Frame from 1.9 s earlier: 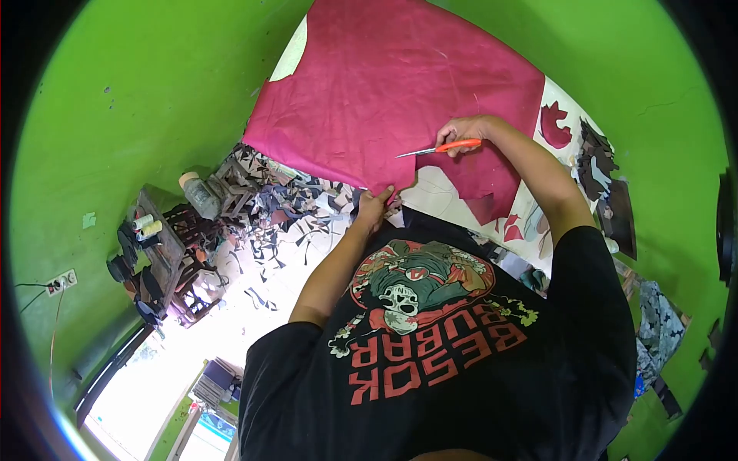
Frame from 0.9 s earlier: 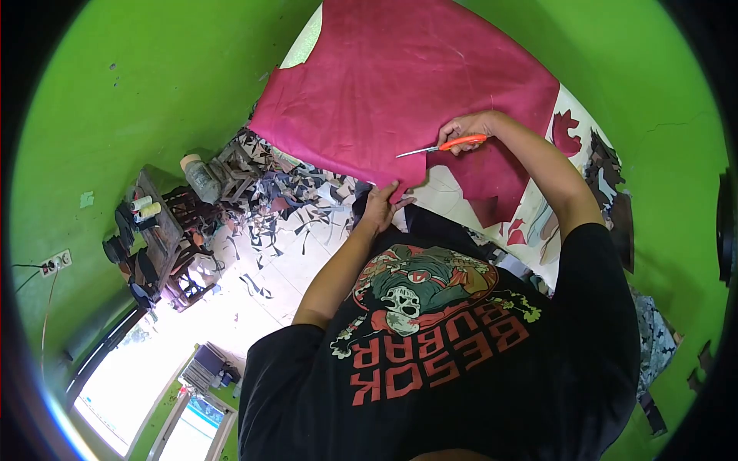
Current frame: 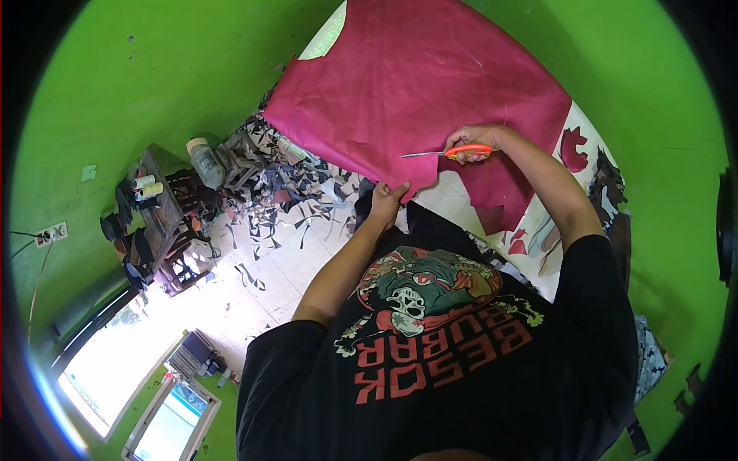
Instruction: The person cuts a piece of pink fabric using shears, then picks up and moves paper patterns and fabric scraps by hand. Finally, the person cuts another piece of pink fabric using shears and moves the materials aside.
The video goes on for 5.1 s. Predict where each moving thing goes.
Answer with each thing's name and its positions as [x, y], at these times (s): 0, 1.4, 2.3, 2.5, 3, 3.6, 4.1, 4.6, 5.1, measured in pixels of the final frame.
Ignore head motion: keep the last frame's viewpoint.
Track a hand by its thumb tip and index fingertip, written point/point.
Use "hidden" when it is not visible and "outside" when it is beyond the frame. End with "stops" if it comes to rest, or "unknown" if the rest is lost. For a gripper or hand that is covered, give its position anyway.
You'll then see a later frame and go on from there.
shears with orange and yellow handles: [450, 152] [443, 171] [435, 164] [435, 161] [439, 167] [440, 159] [424, 154] [418, 151] [415, 149]
left hand: [408, 183]/[403, 177] [411, 184]/[402, 182] [405, 184]/[404, 175] [397, 173]/[400, 170] [401, 173]/[407, 169] [405, 175]/[409, 179] [406, 175]/[409, 179] [406, 179]/[404, 184] [387, 167]/[385, 165]
right hand: [458, 159]/[448, 157] [432, 177]/[420, 168] [436, 174]/[434, 177] [437, 164]/[431, 173] [437, 171]/[424, 167] [433, 165]/[422, 165] [430, 159]/[421, 159] [426, 159]/[416, 154] [422, 159]/[413, 151]

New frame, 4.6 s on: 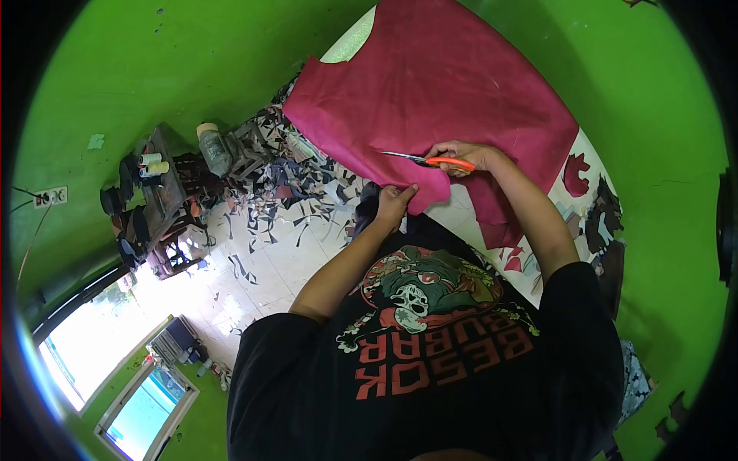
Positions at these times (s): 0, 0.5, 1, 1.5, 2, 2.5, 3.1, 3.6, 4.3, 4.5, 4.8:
shears with orange and yellow handles: [431, 160] [429, 158] [430, 164] [437, 185] [433, 208] [419, 237] [412, 242] [411, 236] [428, 216] [431, 213] [433, 212]
large pink fabric sheet: [436, 101] [433, 99] [435, 99] [437, 104] [440, 104] [449, 121] [467, 122] [471, 124] [478, 120] [481, 116] [477, 112]
left hand: [416, 186]/[412, 191] [398, 172]/[397, 170] [401, 173]/[398, 177] [416, 204]/[404, 171] [362, 161]/[370, 167] [425, 172]/[446, 148] [447, 183]/[458, 179] [462, 190]/[468, 183] [476, 190]/[477, 184] [483, 186]/[479, 180] [452, 163]/[455, 155]
right hand: [438, 168]/[429, 163] [435, 168]/[425, 160] [436, 179]/[426, 163] [440, 200]/[434, 180] [430, 222]/[430, 207] [404, 258]/[425, 237] [402, 258]/[417, 243] [398, 247]/[412, 234] [413, 228]/[432, 211] [416, 224]/[433, 207] [424, 226]/[434, 207]

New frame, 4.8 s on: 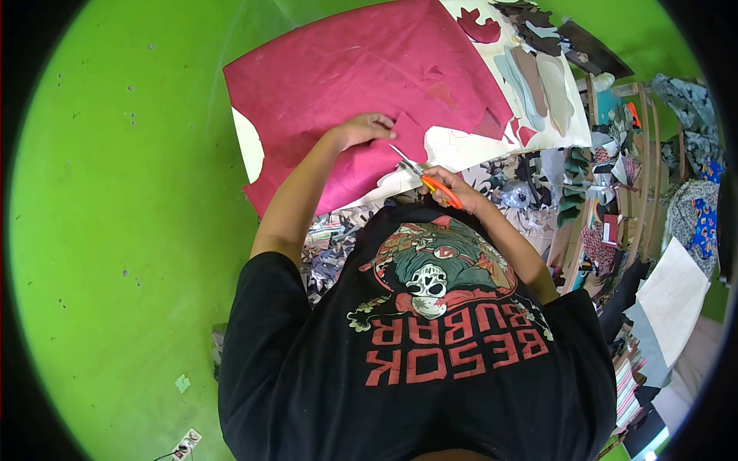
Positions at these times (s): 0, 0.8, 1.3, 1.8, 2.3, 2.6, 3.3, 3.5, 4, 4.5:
shears with orange and yellow handles: [426, 179] [421, 178] [419, 171] [422, 165] [423, 169] [419, 167] [417, 167] [414, 166] [411, 164] [408, 165]
left hand: [394, 136]/[391, 129] [376, 153]/[385, 128] [371, 150]/[381, 124] [372, 143]/[379, 129] [386, 140]/[383, 137] [391, 141]/[390, 137] stops
right hand: [431, 195]/[423, 175] [424, 194]/[418, 174] [423, 188]/[417, 167] [429, 179]/[420, 163] [431, 181]/[423, 166] [426, 187]/[425, 162] [422, 183]/[422, 166] [416, 180]/[417, 152] [414, 180]/[411, 152] [410, 187]/[413, 149]

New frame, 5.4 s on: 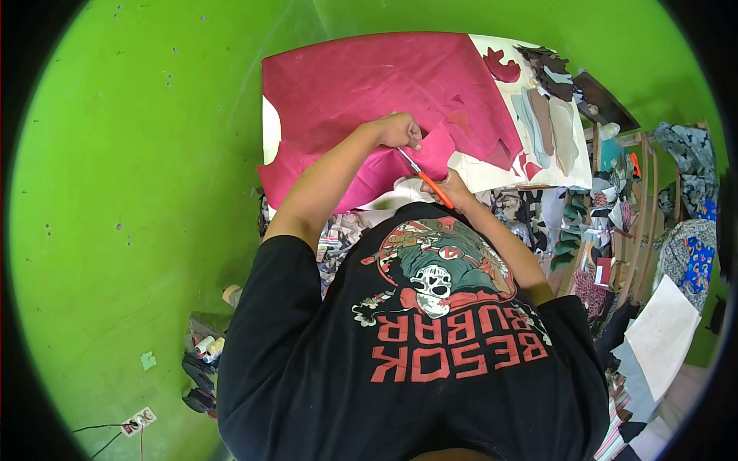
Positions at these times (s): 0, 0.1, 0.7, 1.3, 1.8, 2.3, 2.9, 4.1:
shears with orange and yellow handles: [423, 176] [423, 176] [432, 190] [455, 146] [460, 131] [445, 113] [452, 109] [464, 101]
small pink fabric piece: hidden hidden [434, 129] [414, 103] [412, 83] [408, 59] [428, 50] [442, 45]
left hand: [417, 149]/[415, 144] [417, 150]/[416, 146] [427, 136]/[427, 134] [418, 119]/[416, 110] [421, 90]/[421, 89] [420, 66]/[419, 62] [442, 64]/[439, 59] [457, 58]/[454, 52]
right hand: [419, 189]/[422, 177] [419, 187]/[421, 178] [426, 208]/[430, 189] [446, 154]/[447, 144] [458, 141]/[453, 130] [435, 127]/[437, 112] [433, 122]/[441, 106] [447, 118]/[453, 101]

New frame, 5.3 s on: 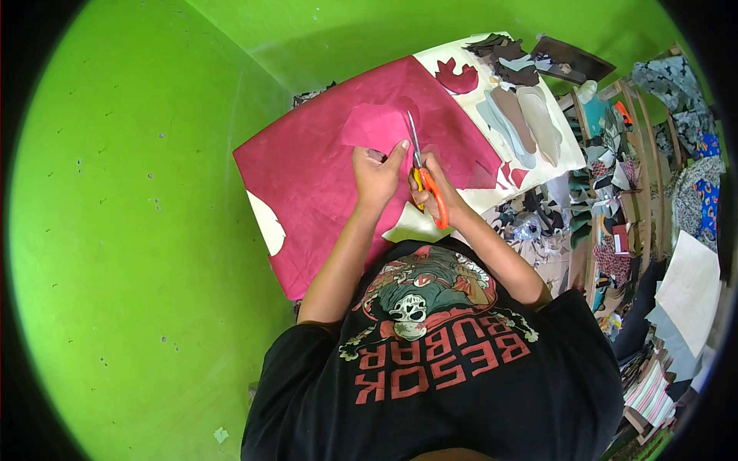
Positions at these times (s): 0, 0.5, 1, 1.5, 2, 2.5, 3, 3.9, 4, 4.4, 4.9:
small pink fabric piece: [379, 124] [378, 123] [385, 125] [383, 124] [384, 125] [395, 125] [397, 125] [389, 121] stops
left hand: [406, 142]/[389, 124] [405, 141]/[390, 124] [410, 143]/[398, 127] [408, 140]/[398, 129] [394, 133]/[391, 157] [415, 138]/[387, 169] [413, 140]/[395, 166] [406, 128]/[403, 130] [406, 127]/[401, 140] [409, 135]/[407, 148] [406, 139]/[405, 137]

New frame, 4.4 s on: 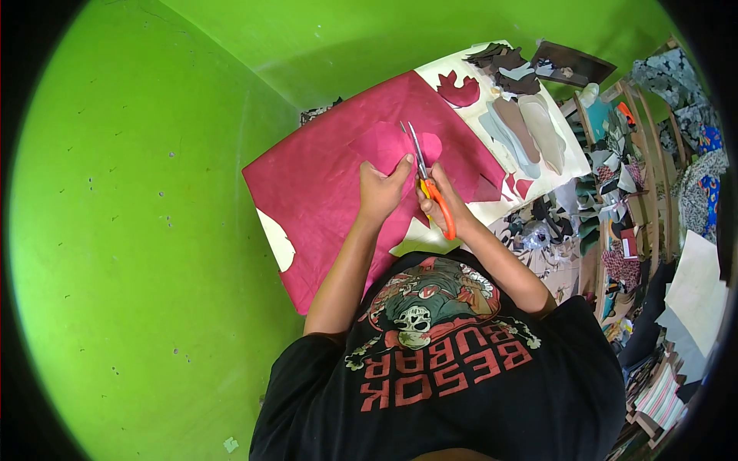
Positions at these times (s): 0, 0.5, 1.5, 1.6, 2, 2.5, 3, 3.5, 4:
right hand: [415, 206]/[426, 185] [405, 207]/[427, 185] [419, 208]/[425, 186] [419, 201]/[424, 185] [419, 201]/[425, 185] [425, 198]/[415, 190] [424, 187]/[421, 196] [426, 194]/[425, 194] [438, 201]/[426, 195]

